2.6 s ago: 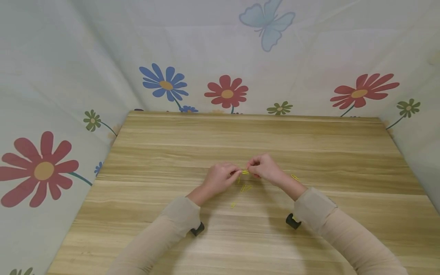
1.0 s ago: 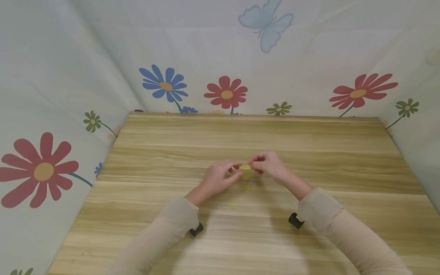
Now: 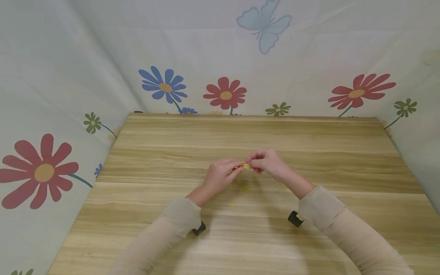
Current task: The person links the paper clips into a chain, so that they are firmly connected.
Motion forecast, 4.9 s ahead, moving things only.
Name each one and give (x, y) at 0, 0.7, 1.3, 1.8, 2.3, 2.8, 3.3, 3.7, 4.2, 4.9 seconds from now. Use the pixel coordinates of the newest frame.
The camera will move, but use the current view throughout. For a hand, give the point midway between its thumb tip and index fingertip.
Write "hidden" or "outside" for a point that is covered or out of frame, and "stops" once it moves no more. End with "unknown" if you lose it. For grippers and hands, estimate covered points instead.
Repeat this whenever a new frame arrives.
yellow paper clip: (293, 177) (293, 177) (293, 177) (293, 177) (293, 177) (293, 177) (294, 177) (295, 177) (291, 173) (284, 165)
right hand: (243, 163) (245, 162) (256, 163) (271, 163) (280, 164) (288, 172) (290, 176) (290, 178) (287, 174) (281, 166)

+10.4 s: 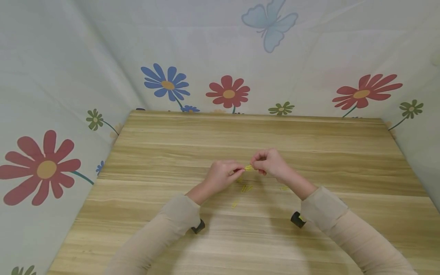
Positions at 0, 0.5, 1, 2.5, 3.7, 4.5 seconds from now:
left hand: (240, 170) (238, 169) (238, 169) (242, 161) (238, 161) (237, 162)
right hand: (247, 164) (251, 164) (251, 162) (245, 157) (266, 163) (278, 182)

